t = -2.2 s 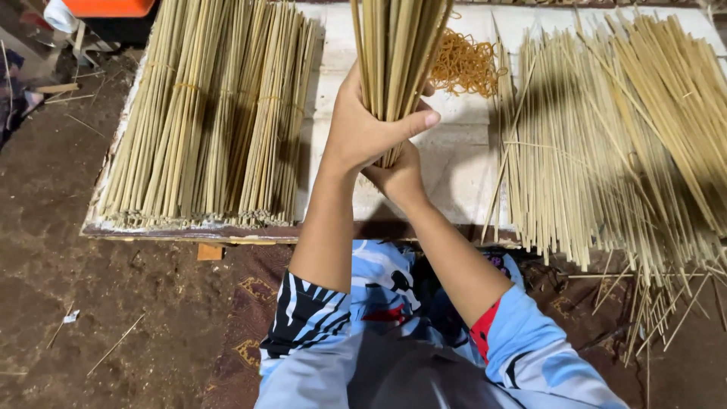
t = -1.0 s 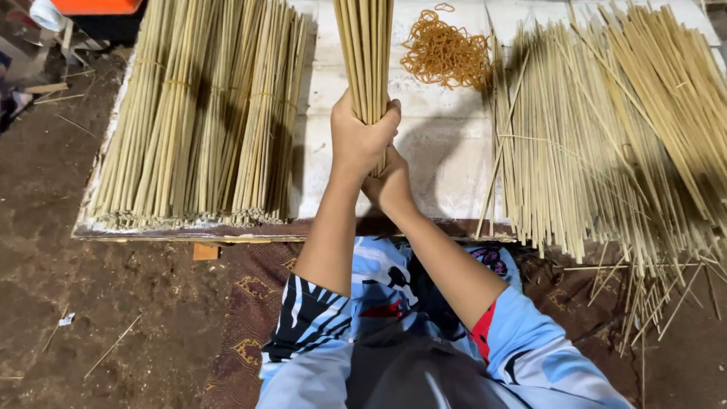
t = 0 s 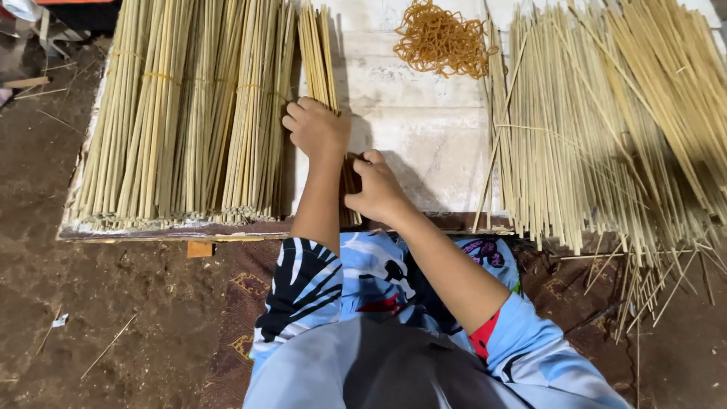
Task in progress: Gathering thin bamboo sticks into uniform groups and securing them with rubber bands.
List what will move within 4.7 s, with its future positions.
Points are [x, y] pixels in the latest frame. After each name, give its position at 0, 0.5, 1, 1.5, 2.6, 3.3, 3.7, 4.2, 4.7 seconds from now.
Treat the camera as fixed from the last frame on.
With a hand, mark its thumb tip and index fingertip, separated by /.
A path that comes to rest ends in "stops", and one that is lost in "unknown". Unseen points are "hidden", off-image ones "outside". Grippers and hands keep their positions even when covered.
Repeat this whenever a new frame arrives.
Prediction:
bundle of bamboo sticks: [327, 114] [338, 110] [343, 120] stops
few thin bamboo sticks: hidden hidden hidden hidden [512, 126] [349, 127] hidden hidden hidden
left hand: [332, 120]/[309, 106] [366, 113]/[315, 79] [580, 179]/[586, 162] [589, 190]/[595, 179] [525, 157]/[514, 132] [361, 160]/[350, 143] [381, 145]/[369, 122] [560, 186]/[567, 173] [567, 197]/[574, 183]
right hand: [348, 197]/[352, 171] [371, 186]/[382, 154] [618, 170]/[625, 166] [640, 156]/[643, 155] [528, 139]/[528, 123] [378, 185]/[367, 151] [398, 168]/[391, 140] [643, 135]/[649, 126] [643, 124]/[644, 125]

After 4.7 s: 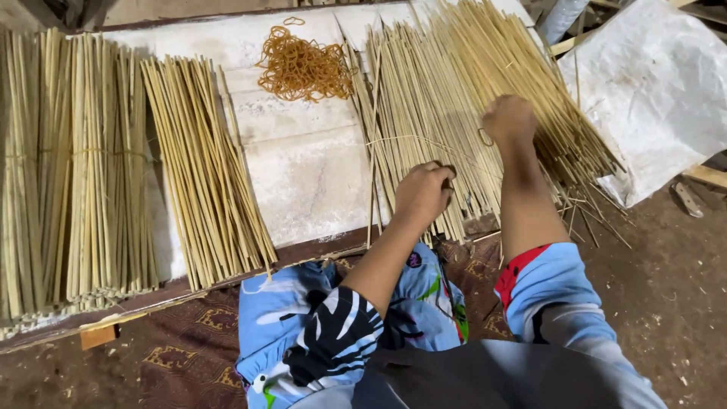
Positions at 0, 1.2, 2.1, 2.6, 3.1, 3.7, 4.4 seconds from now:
few thin bamboo sticks: hidden [470, 80] [227, 172] hidden hidden hidden hidden
left hand: [446, 193]/[449, 179] [434, 157]/[434, 129] [234, 229]/[231, 210] [405, 189]/[403, 171] [441, 179]/[444, 161] [440, 175]/[440, 153] [488, 117]/[479, 82]
right hand: [493, 112]/[495, 112] [464, 118]/[466, 115] [249, 209]/[229, 192] [453, 135]/[454, 125] [462, 152]/[466, 152] [463, 152]/[466, 150] [484, 86]/[484, 82]

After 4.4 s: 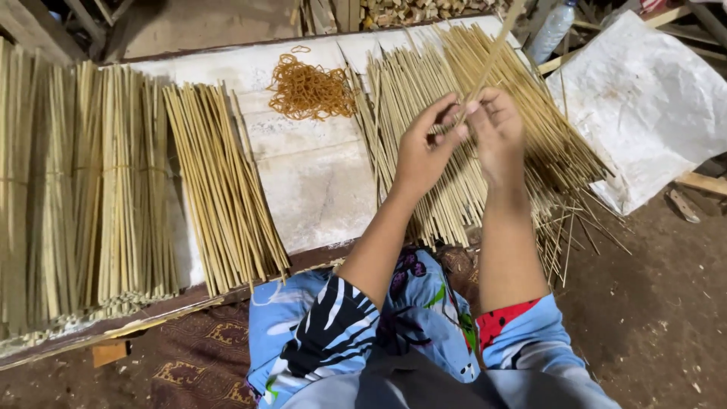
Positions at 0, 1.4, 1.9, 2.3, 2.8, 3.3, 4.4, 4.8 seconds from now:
few thin bamboo sticks: [488, 66] [244, 162] [218, 186] hidden hidden hidden hidden hidden
pair of thin bamboo sticks: hidden hidden hidden hidden hidden [464, 113] [521, 71] [583, 68]
left hand: [466, 124]/[456, 96] [245, 214]/[241, 195] [224, 228]/[219, 217] [312, 193]/[307, 180] [437, 170]/[438, 159] [440, 168]/[442, 165] [458, 158]/[458, 128] [442, 168]/[426, 141]
right hand: [460, 98]/[460, 95] [264, 201]/[257, 177] [240, 207]/[222, 194] [345, 165]/[340, 147] [446, 161]/[446, 156] [467, 144]/[467, 138] [518, 72]/[526, 60] [604, 49]/[612, 36]

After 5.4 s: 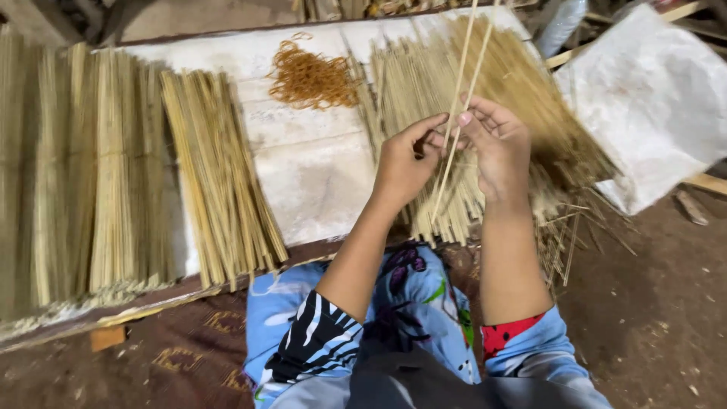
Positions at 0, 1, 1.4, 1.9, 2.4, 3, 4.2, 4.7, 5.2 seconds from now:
bundle of bamboo sticks: [222, 178] [222, 178] [222, 178] [222, 178] [222, 178] [222, 178] [222, 178] [218, 177] [227, 164]
thin bamboo stick: hidden hidden hidden hidden hidden [569, 80] [264, 168] hidden hidden
left hand: [429, 149]/[445, 116] [245, 209]/[225, 188] [411, 181]/[415, 165] [453, 177]/[456, 164] [456, 178]/[457, 165] [484, 163]/[478, 139] [278, 202]/[265, 184] [179, 161]/[185, 182] [188, 145]/[202, 163]
right hand: [463, 114]/[469, 96] [264, 181]/[253, 165] [468, 134]/[470, 123] [482, 154]/[487, 151] [478, 161]/[482, 157] [541, 103]/[541, 102] [286, 187]/[273, 170] [233, 203]/[242, 160] [222, 173]/[246, 151]

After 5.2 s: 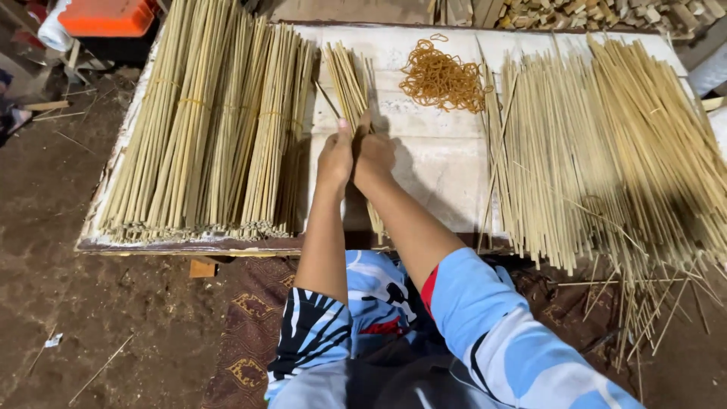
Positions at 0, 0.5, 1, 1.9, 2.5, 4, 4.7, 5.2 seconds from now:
bundle of bamboo sticks: [361, 142] [379, 132] [400, 64] [400, 81] [224, 151] [226, 222] [262, 229] [295, 213]
orange rubber band: hidden hidden hidden hidden hidden [476, 193] [461, 233] [400, 227]
left hand: [342, 117]/[338, 136] [376, 103]/[350, 121] [431, 66]/[385, 5] [433, 122]/[407, 103] [287, 131]/[276, 142] [291, 202]/[279, 203] [320, 217]/[309, 212] [290, 201]/[287, 202]
right hand: [355, 149]/[377, 135] [368, 145]/[394, 124] [371, 109]/[413, 59] [369, 150]/[369, 120] [410, 165]/[402, 129] [459, 188]/[471, 178] [435, 266]/[453, 210] [418, 267]/[422, 266]

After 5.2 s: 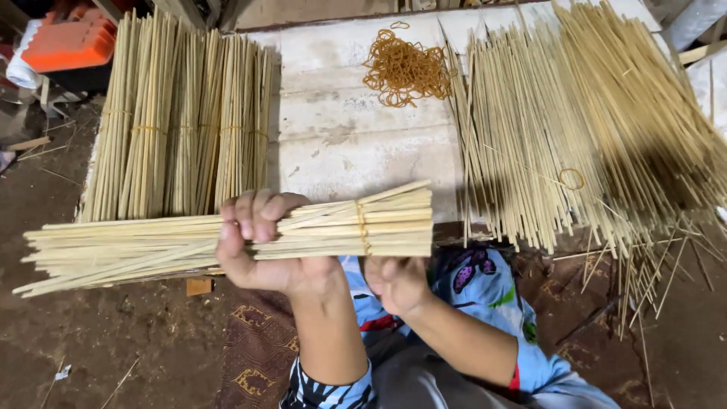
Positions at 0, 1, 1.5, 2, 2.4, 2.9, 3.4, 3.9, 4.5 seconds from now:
bundle of bamboo sticks: [233, 239] [195, 276] [199, 305] [200, 243] [237, 161] [195, 181] [206, 270] [229, 267] [301, 257]
orange rubber band: [363, 227] [384, 242] [406, 234] [420, 255] [430, 253] [425, 243] [420, 231] [412, 215] [485, 223]
left hand: [228, 227]/[225, 228] [196, 281]/[188, 262] [228, 312]/[199, 292] [346, 257]/[317, 238] [390, 222]/[370, 205] [265, 168]/[229, 138] [321, 259]/[286, 242] [183, 298]/[161, 280] [298, 255]/[280, 240]
right hand: [385, 267]/[393, 264] [450, 271]/[500, 126] [428, 256]/[609, 153] [425, 276]/[375, 192] [430, 300]/[407, 253] [401, 278]/[394, 199] [392, 271]/[396, 237] [445, 280]/[409, 208] [482, 287]/[425, 167]

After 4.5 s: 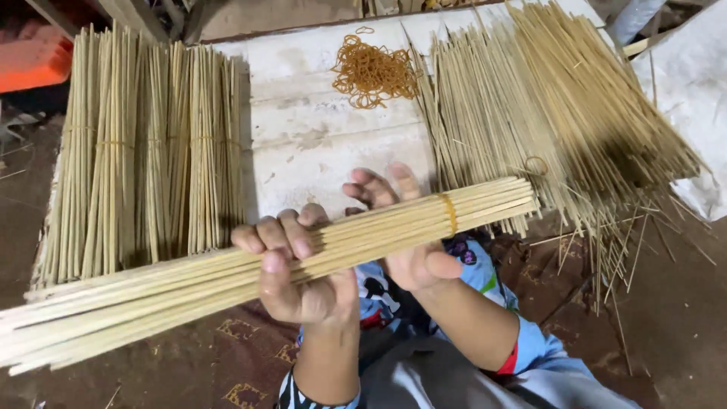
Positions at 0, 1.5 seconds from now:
bundle of bamboo sticks: [278, 259] [387, 181]
orange rubber band: [449, 214] [440, 160]
left hand: [275, 257]/[257, 244] [265, 200]/[279, 188]
right hand: [452, 274]/[392, 168] [456, 163]/[446, 136]

